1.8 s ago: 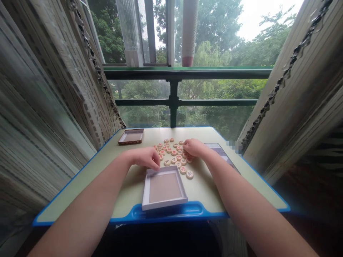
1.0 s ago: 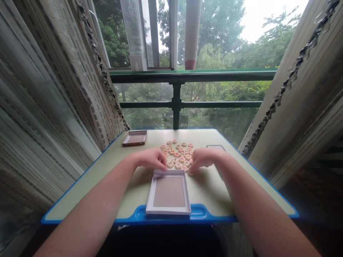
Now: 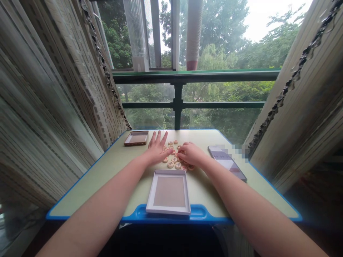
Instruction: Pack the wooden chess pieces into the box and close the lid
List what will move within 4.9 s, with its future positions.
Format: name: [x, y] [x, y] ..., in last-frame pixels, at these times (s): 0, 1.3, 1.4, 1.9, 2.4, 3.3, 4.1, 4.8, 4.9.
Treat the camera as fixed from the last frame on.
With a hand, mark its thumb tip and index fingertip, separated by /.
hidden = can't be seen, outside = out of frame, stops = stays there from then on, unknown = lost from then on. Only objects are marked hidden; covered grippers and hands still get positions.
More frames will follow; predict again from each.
round wooden chess piece: hidden hidden hidden hidden hidden [189, 142] [172, 149] [160, 178] [160, 178]
left hand: [173, 150]/[166, 133] [163, 143]/[163, 143] [163, 143]/[163, 143] [163, 143]/[163, 144] [165, 146]/[165, 148] [162, 147]/[163, 143] [168, 142]/[167, 148] [160, 139]/[159, 145] [160, 138]/[159, 144]

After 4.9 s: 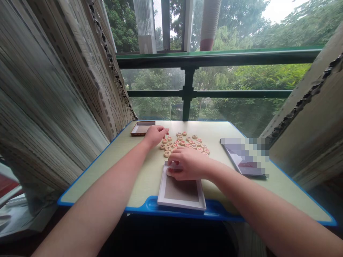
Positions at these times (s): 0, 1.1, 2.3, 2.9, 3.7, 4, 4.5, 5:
round wooden chess piece: hidden hidden [184, 143] [184, 144] [169, 167] stops
left hand: [169, 129]/[168, 135] [169, 129]/[168, 135] [170, 130]/[168, 136] [170, 131]/[168, 137] [170, 131]/[168, 136] [170, 131]/[168, 136] [169, 130]/[168, 136] [180, 139]/[175, 147]
right hand: [172, 172]/[172, 169] [181, 166]/[179, 165] [182, 143]/[185, 141] [183, 142]/[185, 142] [172, 169]/[169, 166] [172, 169]/[169, 167] [188, 140]/[186, 140] [198, 139]/[197, 141]

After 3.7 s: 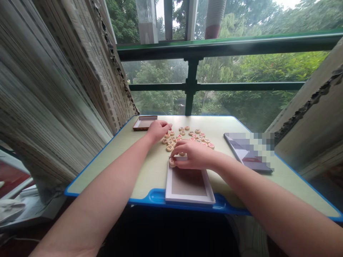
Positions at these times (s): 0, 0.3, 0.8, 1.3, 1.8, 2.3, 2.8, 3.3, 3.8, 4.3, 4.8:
round wooden chess piece: hidden hidden hidden hidden hidden [198, 134] [185, 144] [185, 165] [188, 173] [184, 171] [176, 172]
left hand: [172, 125]/[171, 130] [172, 125]/[171, 131] [172, 124]/[171, 131] [183, 133]/[177, 141] [182, 133]/[176, 141] [179, 137]/[176, 140] [173, 151]/[171, 151] [169, 158]/[169, 157] [168, 161]/[170, 159] stops
right hand: [174, 162]/[171, 160] [174, 163]/[172, 161] [191, 134]/[189, 134] [201, 134]/[200, 135] [197, 133]/[197, 132] [199, 132]/[197, 131] [184, 146]/[184, 143] [187, 170]/[185, 164] [193, 175]/[188, 171] [186, 175]/[191, 168] [175, 174]/[184, 168]

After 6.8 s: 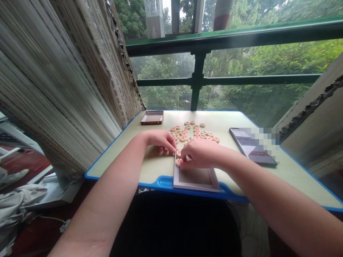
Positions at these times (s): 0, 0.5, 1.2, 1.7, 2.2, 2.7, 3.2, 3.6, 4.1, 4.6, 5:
left hand: [176, 152]/[175, 152] [176, 153]/[175, 152] [176, 153]/[176, 152] [176, 152]/[176, 152] [176, 152]/[177, 151] [176, 151]/[175, 151] [179, 127]/[176, 131] [182, 129]/[179, 135] [184, 134]/[182, 137] [168, 122]/[168, 124] [173, 124]/[171, 127]
right hand: [181, 163]/[186, 163] [180, 162]/[186, 163] [184, 155]/[183, 153] [193, 146]/[193, 145] [197, 149]/[197, 151] [203, 132]/[199, 130] unknown

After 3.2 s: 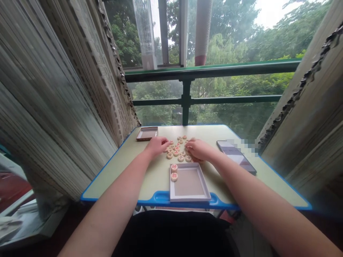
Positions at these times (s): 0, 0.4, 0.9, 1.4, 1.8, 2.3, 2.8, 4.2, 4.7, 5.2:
left hand: [172, 142]/[169, 146] [174, 145]/[172, 149] [176, 149]/[175, 152] [161, 138]/[162, 140] [166, 140]/[165, 143] [170, 143]/[168, 144] [171, 146]/[173, 146] [172, 147]/[177, 144] [169, 150]/[172, 152] [170, 163]/[172, 165]

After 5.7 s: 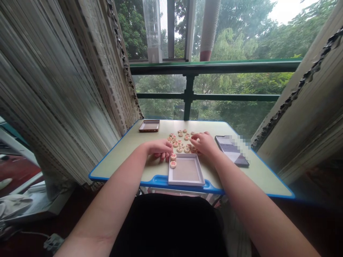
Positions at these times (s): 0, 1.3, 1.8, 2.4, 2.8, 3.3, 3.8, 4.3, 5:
round wooden chess piece: [191, 141] [171, 163] [172, 162] [171, 162] [172, 162] [171, 161] [175, 159] stops
left hand: [171, 154]/[171, 154] [172, 154]/[171, 155] [172, 154]/[171, 155] [173, 154]/[171, 155] [172, 154]/[171, 155] [173, 155]/[172, 155] [173, 153]/[172, 153] [174, 140]/[177, 140] [180, 143]/[182, 141]
right hand: [191, 139]/[191, 141] [176, 165]/[172, 163] [177, 165]/[173, 162] [176, 169]/[178, 160] [175, 167]/[179, 157] [174, 167]/[179, 158] [185, 143]/[185, 145] [186, 155]/[184, 156] [187, 151]/[185, 152]

